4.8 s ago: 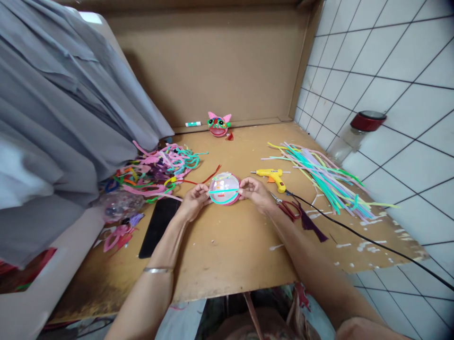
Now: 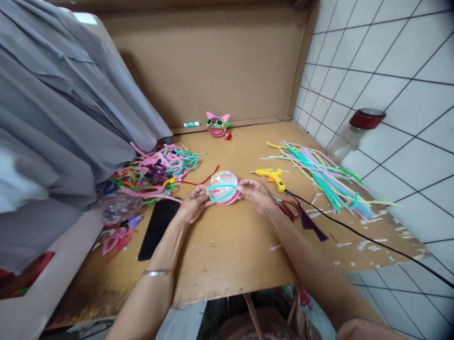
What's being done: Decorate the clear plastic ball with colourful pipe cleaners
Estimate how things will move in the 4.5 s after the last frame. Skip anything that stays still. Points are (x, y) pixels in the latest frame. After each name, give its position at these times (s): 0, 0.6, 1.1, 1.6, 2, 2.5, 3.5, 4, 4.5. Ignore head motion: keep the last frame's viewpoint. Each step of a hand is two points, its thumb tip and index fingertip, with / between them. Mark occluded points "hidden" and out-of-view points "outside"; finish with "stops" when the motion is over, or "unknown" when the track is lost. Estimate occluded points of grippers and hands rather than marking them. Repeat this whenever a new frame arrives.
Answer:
left hand: (212, 194)/(206, 191) (209, 190)/(206, 187) (213, 192)/(211, 183) (217, 200)/(209, 185) (206, 195)/(216, 176) (207, 193)/(216, 177) (215, 195)/(211, 177) (219, 196)/(215, 178) (216, 190)/(215, 178)
right hand: (236, 188)/(240, 187) (240, 183)/(240, 185) (242, 180)/(244, 182) (241, 179)/(240, 181) (249, 178)/(250, 183) (244, 181)/(245, 185) (236, 187)/(235, 186) (229, 195)/(222, 192) (231, 196)/(222, 196)

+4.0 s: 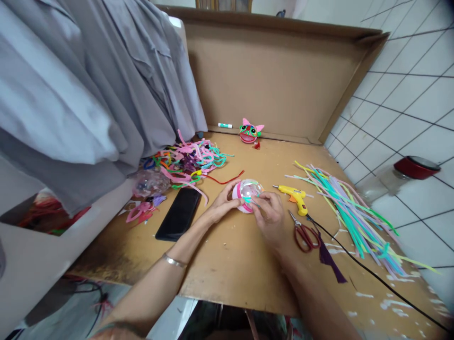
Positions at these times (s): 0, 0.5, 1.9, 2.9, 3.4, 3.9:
left hand: (244, 201)/(242, 182) (244, 195)/(242, 183) (252, 206)/(242, 185) (239, 197)/(238, 182) (241, 201)/(242, 183) (243, 205)/(243, 189)
right hand: (254, 204)/(249, 199) (256, 205)/(247, 202) (255, 206)/(252, 197) (270, 193)/(268, 199) (272, 192)/(270, 203) unknown

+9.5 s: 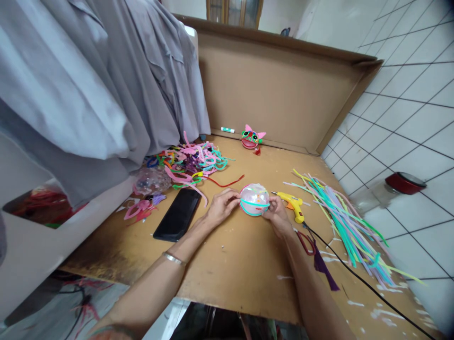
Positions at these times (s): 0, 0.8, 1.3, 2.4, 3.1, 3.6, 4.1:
right hand: (262, 214)/(267, 203) (260, 213)/(267, 202) (261, 214)/(267, 202) (262, 213)/(266, 202) (257, 206)/(258, 194) unknown

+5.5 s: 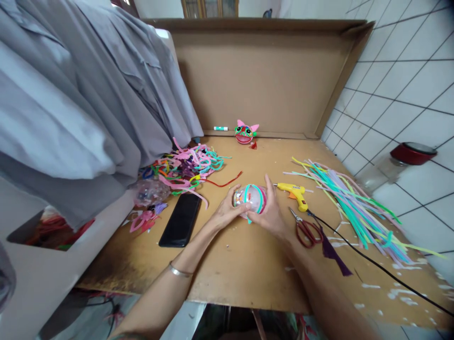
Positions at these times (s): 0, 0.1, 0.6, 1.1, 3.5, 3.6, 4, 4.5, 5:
clear plastic ball with pipe cleaner stripes: (250, 199) (249, 200) (246, 196) (242, 192) (250, 193) (251, 194) (248, 200) (247, 201) (252, 191)
turquoise pipe cleaner: (246, 195) (246, 196) (239, 189) (234, 188) (246, 190) (249, 189) (245, 189) (243, 189) (252, 187)
left hand: (249, 206)/(239, 187) (249, 205)/(243, 189) (242, 194)/(238, 188) (238, 187)/(236, 188) (237, 192)/(237, 192) unknown
right hand: (247, 211)/(266, 176) (247, 211)/(265, 177) (243, 207)/(263, 180) (248, 208)/(243, 208) (256, 199)/(259, 185) (258, 197)/(260, 186) (254, 199)/(254, 193) (252, 199)/(254, 197) (259, 196)/(261, 184)

